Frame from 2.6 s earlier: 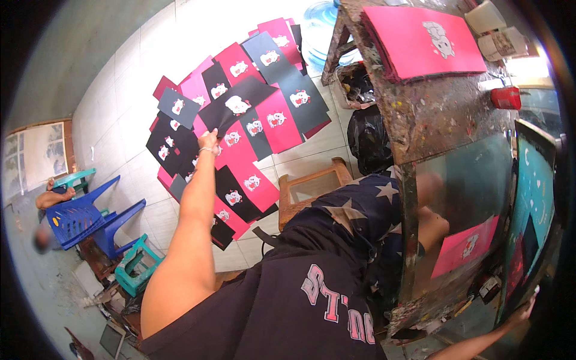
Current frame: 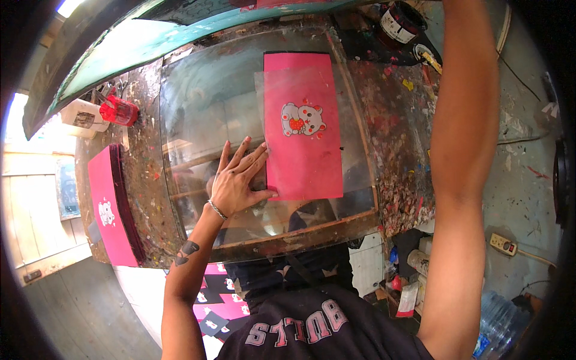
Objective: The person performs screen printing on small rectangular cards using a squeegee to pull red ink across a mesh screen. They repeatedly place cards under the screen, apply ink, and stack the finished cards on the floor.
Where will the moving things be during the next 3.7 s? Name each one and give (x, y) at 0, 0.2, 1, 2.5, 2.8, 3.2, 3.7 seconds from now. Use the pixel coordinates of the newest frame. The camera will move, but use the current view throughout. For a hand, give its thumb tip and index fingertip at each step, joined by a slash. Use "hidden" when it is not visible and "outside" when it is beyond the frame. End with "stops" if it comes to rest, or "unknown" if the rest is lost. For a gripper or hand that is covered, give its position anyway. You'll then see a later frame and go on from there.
pink card with cat print: (303, 126) (304, 126) (307, 196) stops
wooden-framed mesh printing screen: hidden hidden (172, 36) (248, 114) (249, 115) (257, 114) (197, 38)
wooden squeegee: hidden hidden hidden (300, 81) (298, 99) (317, 165) hidden
clear plastic sheet: (342, 130) (342, 131) (353, 125) (405, 109) stops
left hand: (275, 195)/(268, 149) (275, 195)/(268, 150) (311, 158)/(305, 129) (266, 201)/(253, 185) (265, 203)/(251, 185) (265, 195)/(245, 181) (296, 188)/(294, 161)

